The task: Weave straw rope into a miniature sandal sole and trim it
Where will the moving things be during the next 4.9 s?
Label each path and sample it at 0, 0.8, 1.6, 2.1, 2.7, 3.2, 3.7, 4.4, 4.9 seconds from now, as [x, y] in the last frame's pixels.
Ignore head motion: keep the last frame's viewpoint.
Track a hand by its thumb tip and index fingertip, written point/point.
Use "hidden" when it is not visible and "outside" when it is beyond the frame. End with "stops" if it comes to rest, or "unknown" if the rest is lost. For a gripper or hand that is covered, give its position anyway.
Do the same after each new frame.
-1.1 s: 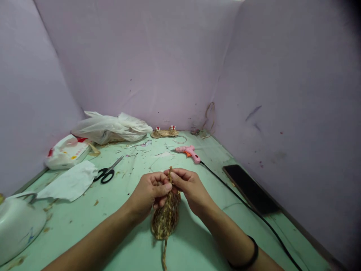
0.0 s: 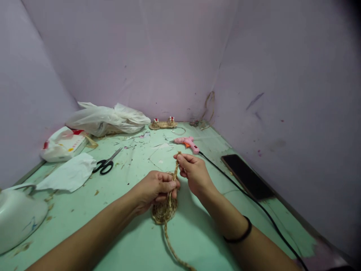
black-handled scissors: [107, 163] [107, 163] [107, 163] [108, 160] [110, 158] [129, 146] [160, 168] [162, 171] [163, 174]
short braided straw rope piece: [173, 183] [162, 149] [152, 148] [154, 161] stops
long braided straw rope: [166, 226] [174, 214] [183, 209] [184, 211] [183, 209] [195, 202] [199, 198] [193, 192] [192, 202]
left hand: [180, 182]/[178, 189] [165, 165]/[165, 169] [165, 163]/[161, 168] [120, 166]/[119, 165] [109, 161]/[110, 154] [127, 145]/[133, 137] [163, 179]/[165, 168] [164, 181]/[169, 176] [162, 183]/[165, 184]
right hand: [177, 156]/[174, 158] [168, 169]/[164, 172] [160, 177]/[158, 184] [161, 176]/[160, 178] [162, 170]/[161, 173] [176, 157]/[173, 159] [182, 151]/[179, 153] [179, 156]/[180, 162] [176, 166]/[174, 172]

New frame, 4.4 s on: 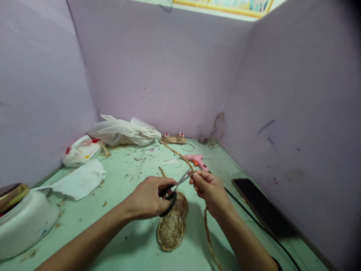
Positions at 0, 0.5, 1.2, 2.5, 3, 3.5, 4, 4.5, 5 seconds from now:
black-handled scissors: [174, 189] [174, 192] [176, 195] [123, 166] [118, 169] stops
long braided straw rope: [205, 217] [202, 229] [202, 231] [191, 143] [205, 147] stops
short braided straw rope piece: hidden hidden hidden [167, 185] [167, 185] [174, 178] [197, 209] [198, 224] [200, 226]
left hand: [175, 200]/[179, 195] [172, 201]/[175, 203] [171, 208]/[176, 212] [121, 173]/[120, 173] [139, 171]/[140, 172] [166, 186]/[165, 191] [177, 201]/[174, 206] [179, 202]/[182, 204] [179, 203]/[182, 209]
right hand: [191, 175]/[191, 182] [187, 185]/[184, 191] [189, 187]/[192, 195] [188, 111]/[184, 109] [204, 135]/[209, 126] [186, 183]/[182, 184] [190, 184]/[184, 188] [180, 202]/[175, 211] [180, 204]/[182, 209]

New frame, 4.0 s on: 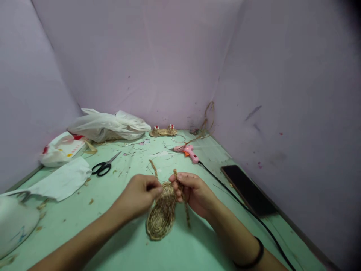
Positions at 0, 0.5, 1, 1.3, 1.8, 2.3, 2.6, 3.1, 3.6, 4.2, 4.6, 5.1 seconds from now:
short braided straw rope piece: [155, 169] [155, 169] [155, 169] [155, 169] [155, 169] [155, 169] [155, 169] [155, 169] [157, 166] [159, 181] stops
short braided straw rope piece: [184, 199] [184, 213] [187, 214] [187, 212] [187, 214] [187, 217] [187, 218] [202, 197] [208, 189] [199, 191] [188, 201] [198, 198]
left hand: [164, 193]/[161, 198] [165, 194]/[168, 195] [165, 195]/[168, 200] [147, 173]/[154, 177] [163, 192]/[168, 198] [156, 198]/[163, 200] [158, 195]/[163, 196] [135, 163]/[138, 165] [167, 182]/[169, 185] [163, 152]/[161, 158] [172, 167]/[171, 172] [147, 159]/[144, 163]
right hand: [176, 176]/[171, 179] [165, 194]/[160, 203] [166, 196]/[169, 200] [166, 194]/[170, 196] [164, 195]/[169, 199] [163, 197]/[168, 205] [162, 194]/[168, 203] [193, 165]/[193, 168] [204, 159]/[204, 162] [193, 161]/[192, 164] [179, 176]/[178, 180] [188, 172]/[188, 175]

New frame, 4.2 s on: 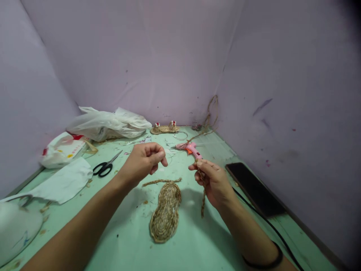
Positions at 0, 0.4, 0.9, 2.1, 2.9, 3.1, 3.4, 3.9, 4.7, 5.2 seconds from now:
short braided straw rope piece: [204, 193] [192, 204] [203, 204] [194, 208] [195, 218] [194, 213] [194, 206] [192, 204] [189, 205] [188, 205]
left hand: [165, 154]/[162, 160] [175, 169]/[174, 174] [148, 161]/[145, 166] [168, 180]/[167, 183] [171, 186]/[171, 191] [175, 182]/[171, 186] [175, 193]/[175, 201] [179, 182]/[177, 193] [177, 193]/[176, 203] [176, 187]/[174, 198]
right hand: [197, 163]/[195, 165] [182, 180]/[181, 183] [192, 176]/[192, 179] [180, 179]/[182, 181] [171, 194]/[177, 200] [174, 190]/[179, 196] [184, 176]/[187, 183] stops

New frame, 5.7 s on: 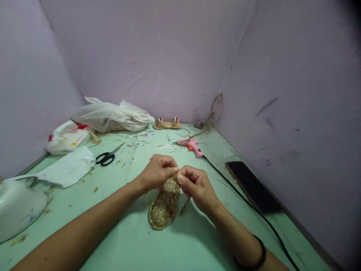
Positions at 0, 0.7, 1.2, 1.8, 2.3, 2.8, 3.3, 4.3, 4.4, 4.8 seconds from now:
short braided straw rope piece: [188, 198] [187, 191] [178, 213] [160, 227] [169, 231] [164, 233] [169, 226] [165, 231] [167, 232] [177, 238]
left hand: [179, 170]/[176, 174] [179, 170]/[181, 163] [172, 176]/[170, 179] [163, 185]/[160, 188] [164, 192]/[163, 192] [166, 192]/[161, 191] [166, 195]/[162, 191] [165, 196]/[164, 195] [165, 196]/[165, 195] [150, 194]/[149, 197]
right hand: [178, 175]/[183, 183] [183, 164]/[184, 172] [171, 179]/[167, 187] [170, 202]/[165, 192] [170, 195]/[170, 198] [170, 208]/[167, 198] [171, 202]/[168, 201] [169, 204]/[169, 208] [169, 203]/[169, 206] [164, 198]/[172, 194]

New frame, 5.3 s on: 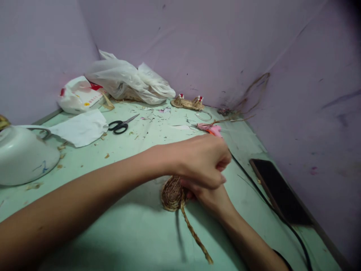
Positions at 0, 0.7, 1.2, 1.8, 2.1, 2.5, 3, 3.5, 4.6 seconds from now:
short braided straw rope piece: [190, 226] [191, 225] [190, 226] [191, 226] [188, 224] [190, 224] [190, 221] [188, 189] [215, 198]
left hand: [216, 175]/[211, 177] [180, 179]/[189, 183] unknown
right hand: [184, 181]/[189, 188] [182, 181]/[188, 183] [179, 180]/[193, 172] [184, 178]/[187, 161] [188, 173]/[190, 158] [190, 174]/[190, 163] [196, 180]/[200, 186] [192, 194]/[194, 197] [201, 171]/[199, 169]

